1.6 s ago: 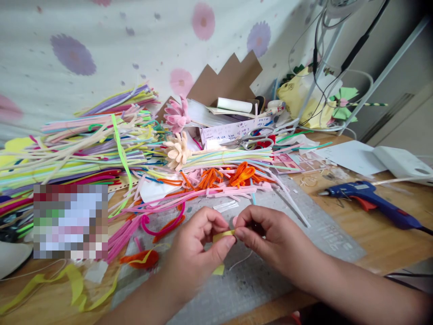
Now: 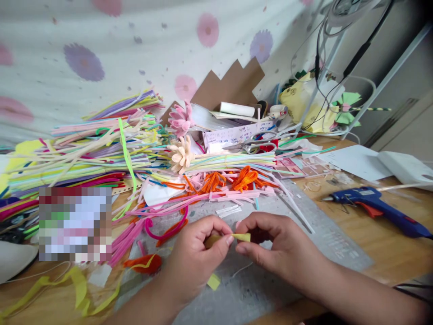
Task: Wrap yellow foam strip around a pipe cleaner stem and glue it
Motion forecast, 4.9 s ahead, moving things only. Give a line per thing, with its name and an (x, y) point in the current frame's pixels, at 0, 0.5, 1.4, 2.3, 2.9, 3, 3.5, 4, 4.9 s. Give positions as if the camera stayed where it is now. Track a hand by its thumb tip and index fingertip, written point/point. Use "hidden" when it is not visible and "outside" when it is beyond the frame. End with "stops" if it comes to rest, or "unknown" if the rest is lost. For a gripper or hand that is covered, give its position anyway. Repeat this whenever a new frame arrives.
yellow foam strip: (239, 237) (234, 235) (230, 234) (237, 232) (235, 232) stops
right hand: (237, 246)/(238, 245) (235, 237)/(236, 243) (237, 230)/(236, 239) (237, 233)/(233, 230) (239, 229)/(238, 235) (236, 232)/(237, 238) (240, 227)/(246, 238) (239, 229)/(242, 237) (234, 236)/(235, 243)

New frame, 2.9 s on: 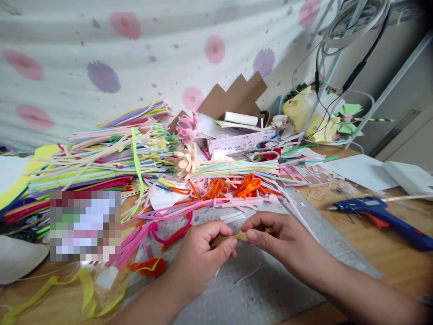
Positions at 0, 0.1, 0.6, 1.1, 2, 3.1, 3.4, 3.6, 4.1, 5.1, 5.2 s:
left hand: (235, 241)/(237, 250) (236, 241)/(237, 251) (237, 238)/(238, 245) (235, 240)/(237, 249) (235, 239)/(234, 248) (241, 245)/(237, 259) (238, 247)/(234, 246) (239, 245)/(235, 245) (238, 243)/(235, 249) stops
right hand: (244, 234)/(242, 239) (241, 236)/(242, 242) (245, 231)/(250, 243) (244, 234)/(246, 242) (239, 240)/(239, 248) (243, 243)/(245, 251) (245, 233)/(250, 243) (247, 233)/(252, 244) (243, 239)/(242, 246) (245, 234)/(249, 243) (247, 232)/(253, 241)

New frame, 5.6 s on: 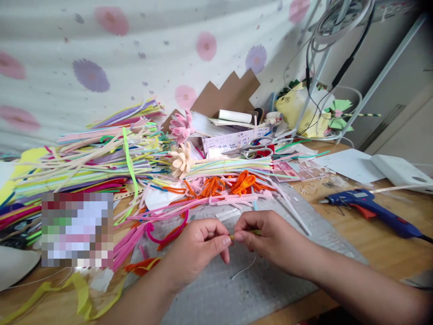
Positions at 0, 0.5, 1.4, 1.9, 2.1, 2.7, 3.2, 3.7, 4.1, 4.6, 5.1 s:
left hand: (232, 238)/(230, 247) (231, 239)/(229, 249) (230, 239)/(231, 249) (232, 246)/(233, 238) (231, 240)/(230, 231) (228, 236)/(224, 241) (230, 242)/(232, 246) (231, 239)/(227, 242) (230, 237)/(228, 244) (225, 235)/(222, 242) (228, 239)/(228, 245)
right hand: (235, 236)/(239, 245) (234, 241)/(237, 249) (237, 236)/(238, 245) (242, 230)/(246, 241) (243, 227)/(246, 238) (242, 224)/(244, 236) (238, 237)/(232, 242) (242, 230)/(242, 238) (242, 232)/(243, 241) (239, 238)/(245, 251) (235, 237)/(237, 248)

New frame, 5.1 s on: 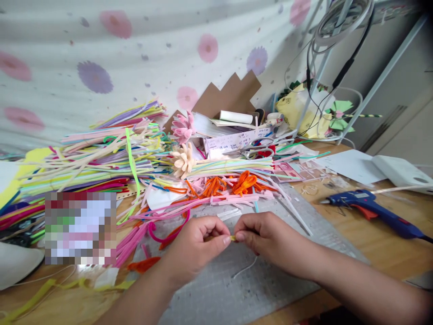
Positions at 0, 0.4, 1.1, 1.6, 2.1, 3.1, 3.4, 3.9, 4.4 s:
yellow foam strip: (233, 238) (234, 241) (236, 237) (258, 229) (256, 237) stops
orange pipe cleaner petal: (244, 182) (244, 182) (244, 182) (244, 182) (246, 182) (236, 229) (215, 198) (209, 193) (218, 202)
orange pipe cleaner petal: hidden hidden hidden hidden hidden (243, 184) (243, 184) (233, 205) (230, 207)
left hand: (230, 238)/(229, 243) (230, 239)/(229, 248) (229, 236)/(230, 249) (226, 224)/(226, 237) (218, 218)/(220, 207) (243, 250)/(249, 267) (219, 214)/(226, 216) (216, 212)/(219, 214) (224, 219)/(226, 230)
right hand: (236, 236)/(238, 247) (235, 242)/(240, 251) (239, 225)/(240, 237) (252, 195)/(246, 190) (256, 183)/(250, 183) (224, 213)/(235, 248) (243, 175)/(241, 179) (241, 197)/(241, 199) (233, 197)/(233, 199)

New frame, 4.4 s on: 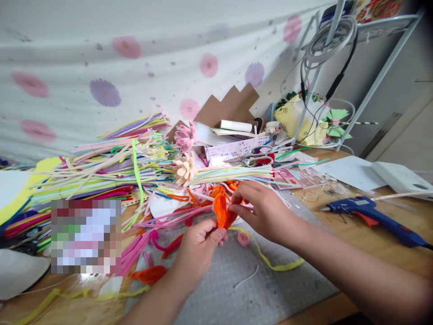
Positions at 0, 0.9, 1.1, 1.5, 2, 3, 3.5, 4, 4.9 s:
yellow foam strip: (257, 246) (257, 246) (257, 246) (257, 246) (257, 246) (241, 228) (246, 218) (237, 242) (235, 242)
orange pipe cleaner petal: (220, 210) (218, 213) (213, 212) (203, 206) (218, 195) stops
orange pipe cleaner petal: (231, 215) (231, 214) (225, 211) (215, 203) (233, 188) (234, 195) stops
left hand: (225, 227)/(228, 238) (226, 232)/(231, 244) (222, 228)/(228, 235) (217, 221)/(222, 223) (226, 229)/(229, 216) (220, 241)/(226, 225) (229, 230)/(235, 245) (236, 239)/(234, 258) (233, 244)/(233, 256)
right hand: (234, 205)/(234, 207) (222, 205)/(234, 228) (223, 208)/(231, 230) (220, 224)/(214, 219) (231, 199)/(230, 207) (261, 238)/(264, 245) (266, 226)/(275, 230) (243, 238)/(232, 235) (237, 242)/(240, 246)

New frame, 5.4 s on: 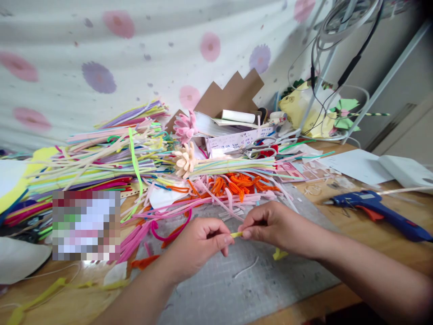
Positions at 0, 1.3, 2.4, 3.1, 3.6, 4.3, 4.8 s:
yellow foam strip: (236, 235) (245, 229) (231, 237) (254, 259) (275, 279) (281, 294) (285, 206)
left hand: (233, 237)/(231, 250) (232, 236)/(231, 251) (232, 240)/(229, 258) (161, 239)/(162, 255) unknown
right hand: (239, 234)/(244, 242) (259, 224)/(270, 237) (237, 236)/(234, 244) (233, 223)/(237, 236) (256, 200)/(267, 212) (278, 179)/(283, 195) (342, 137)/(353, 145)

